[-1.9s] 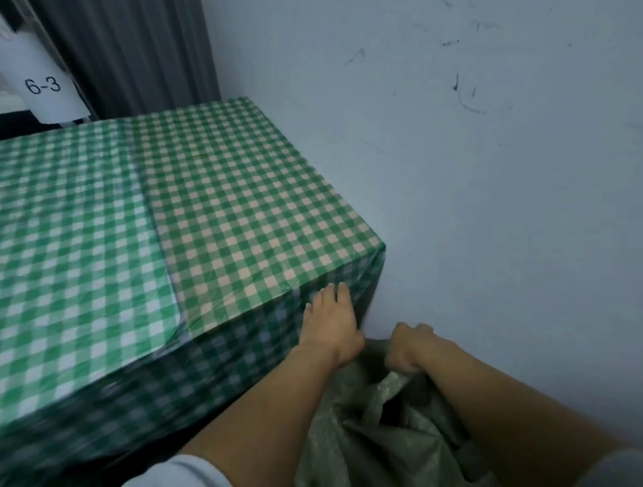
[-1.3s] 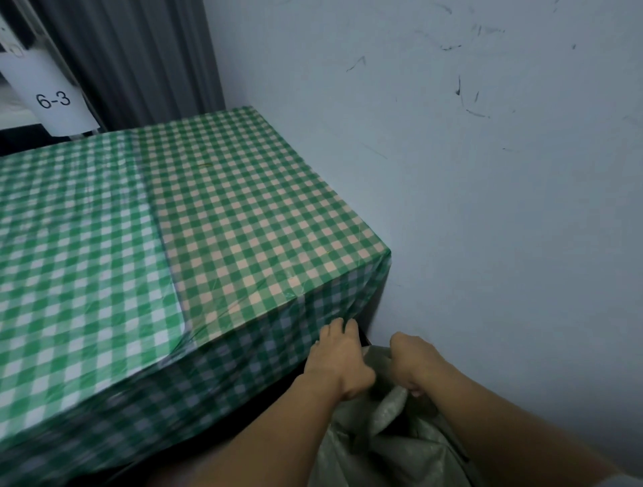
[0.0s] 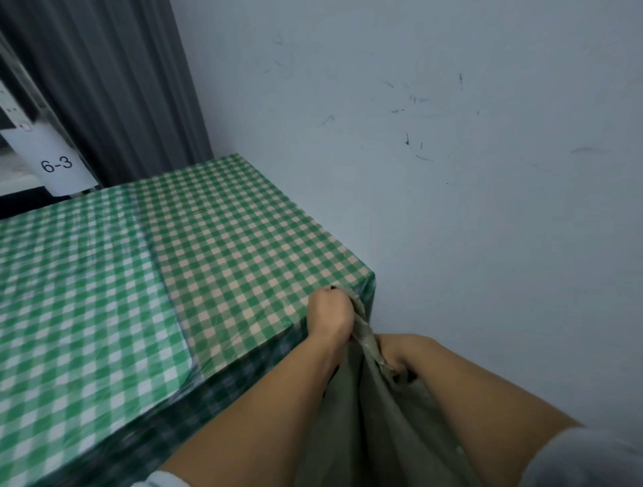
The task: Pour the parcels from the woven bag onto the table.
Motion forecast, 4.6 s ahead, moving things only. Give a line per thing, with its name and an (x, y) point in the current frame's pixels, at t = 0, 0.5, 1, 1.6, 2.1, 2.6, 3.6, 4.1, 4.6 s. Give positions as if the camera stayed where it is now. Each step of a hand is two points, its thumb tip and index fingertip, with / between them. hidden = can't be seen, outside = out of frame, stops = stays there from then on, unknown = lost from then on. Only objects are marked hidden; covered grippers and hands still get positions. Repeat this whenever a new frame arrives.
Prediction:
green woven bag: (377, 422) (390, 402) (405, 381) (421, 333) (467, 316) (456, 294) (438, 174) (433, 144) (379, 35)

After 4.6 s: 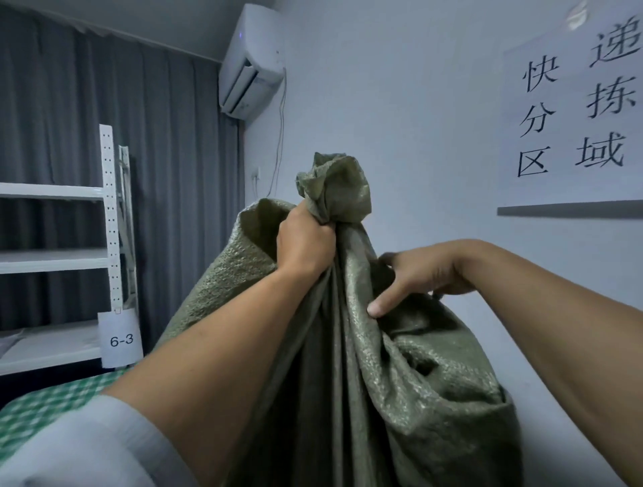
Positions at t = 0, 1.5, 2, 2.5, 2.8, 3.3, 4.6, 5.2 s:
green woven bag: (352, 351) (177, 266) (115, 271) (105, 308) (116, 321) (128, 339) (115, 372) (119, 381)
left hand: (321, 222)/(328, 221) (162, 149)/(164, 142) (113, 178)/(118, 176) (114, 243)/(122, 234) (123, 260)/(129, 253) (146, 280)/(136, 268) (91, 351)/(81, 331) (83, 365)/(81, 364)
right hand: (369, 318)/(357, 298) (173, 172)/(168, 175) (120, 189)/(114, 198) (116, 251)/(108, 259) (127, 276)/(125, 280) (165, 260)/(169, 260) (98, 344)/(94, 333) (142, 331)/(145, 335)

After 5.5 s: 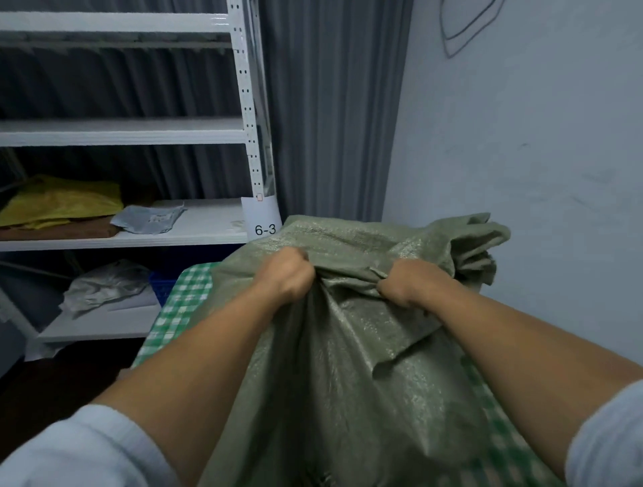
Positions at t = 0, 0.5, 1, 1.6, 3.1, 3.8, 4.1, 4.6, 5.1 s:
green woven bag: (342, 346) (436, 351) (447, 349) (467, 369) (435, 391) (432, 393) (440, 370) (417, 334) (417, 355)
left hand: (301, 271)/(310, 275) (448, 294)/(454, 295) (510, 322)/(503, 314) (434, 259)/(414, 246) (331, 353)/(315, 376) (324, 385)/(330, 387) (338, 300)/(351, 293) (329, 206)/(336, 202) (326, 227)/(324, 232)
right hand: (381, 280)/(393, 288) (514, 339)/(510, 338) (528, 325)/(509, 318) (545, 319)/(536, 318) (472, 307)/(467, 308) (466, 298)/(463, 291) (456, 217)/(454, 221) (490, 197)/(487, 200) (459, 261)/(451, 253)

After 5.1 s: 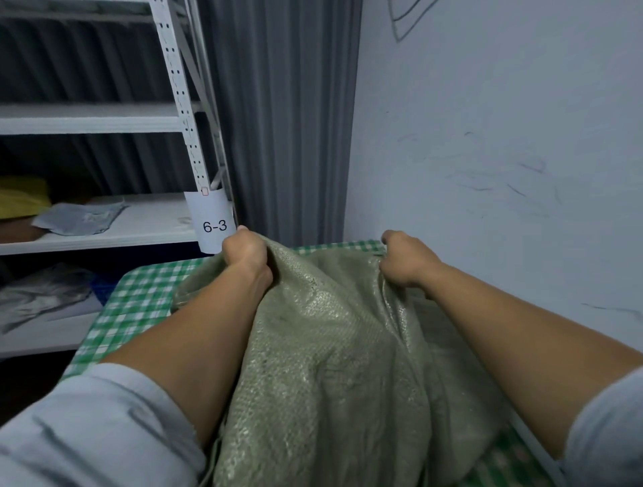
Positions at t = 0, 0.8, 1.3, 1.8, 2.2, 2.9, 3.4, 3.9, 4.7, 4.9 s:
green woven bag: (342, 367) (333, 385) (339, 355) (358, 356) (365, 346) (389, 343) (382, 295) (364, 340) (352, 348) (350, 352)
left hand: (242, 228)/(244, 233) (242, 238)/(247, 243) (277, 247)/(278, 253) (319, 280)/(314, 280) (296, 211)/(301, 218) (344, 211)/(347, 185) (312, 149)/(306, 116) (300, 219)/(311, 183) (298, 276)/(297, 267) (283, 254)/(289, 253)
right hand: (386, 261)/(379, 252) (318, 325)/(321, 312) (371, 210)/(367, 216) (378, 217)/(379, 219) (340, 199)/(336, 208) (341, 242)/(346, 212) (325, 144)/(343, 140) (317, 246)/(303, 217) (289, 232)/(272, 229) (290, 235)/(290, 206)

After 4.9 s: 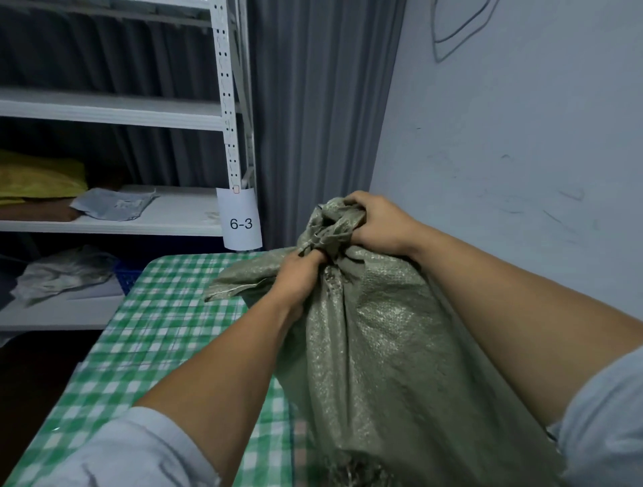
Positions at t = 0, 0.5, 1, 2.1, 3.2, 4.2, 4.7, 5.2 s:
green woven bag: (392, 356) (385, 327) (374, 350) (401, 334) (407, 302) (404, 294) (392, 334) (403, 317)
left hand: (333, 256)/(336, 256) (298, 190)/(294, 188) (332, 220)/(336, 220) (323, 210)/(295, 203) (271, 152)/(287, 163) (351, 147)/(348, 132) (374, 197)/(390, 201) (411, 260)/(399, 232)
right hand: (343, 239)/(342, 212) (370, 227)/(386, 227) (324, 312)/(331, 259) (412, 219)/(402, 211) (440, 153)/(455, 149) (384, 246)/(398, 194) (370, 262)/(371, 246) (385, 205)/(385, 199)

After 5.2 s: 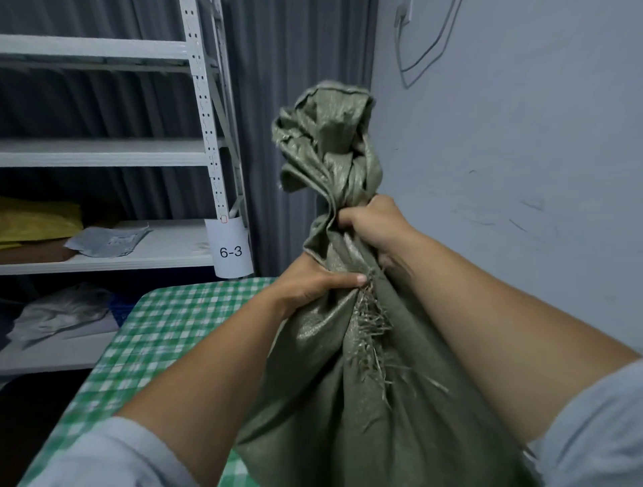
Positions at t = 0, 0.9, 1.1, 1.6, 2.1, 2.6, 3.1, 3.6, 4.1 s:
green woven bag: (362, 336) (359, 334) (354, 320) (344, 338) (323, 368) (311, 340) (310, 370) (321, 339) (301, 327)
left hand: (364, 281)/(356, 254) (332, 211)/(324, 197) (330, 217)/(322, 203) (290, 182)/(286, 166) (314, 225)/(315, 239) (272, 175)/(279, 177) (288, 221)/(297, 230) (329, 255)/(325, 240) (275, 166)/(271, 167)
right hand: (337, 230)/(338, 224) (379, 237)/(381, 242) (385, 227)/(383, 233) (326, 265)/(330, 243) (316, 271)/(323, 272) (299, 229)/(301, 217) (285, 283)/(284, 262) (291, 191)/(288, 188) (286, 236)/(303, 222)

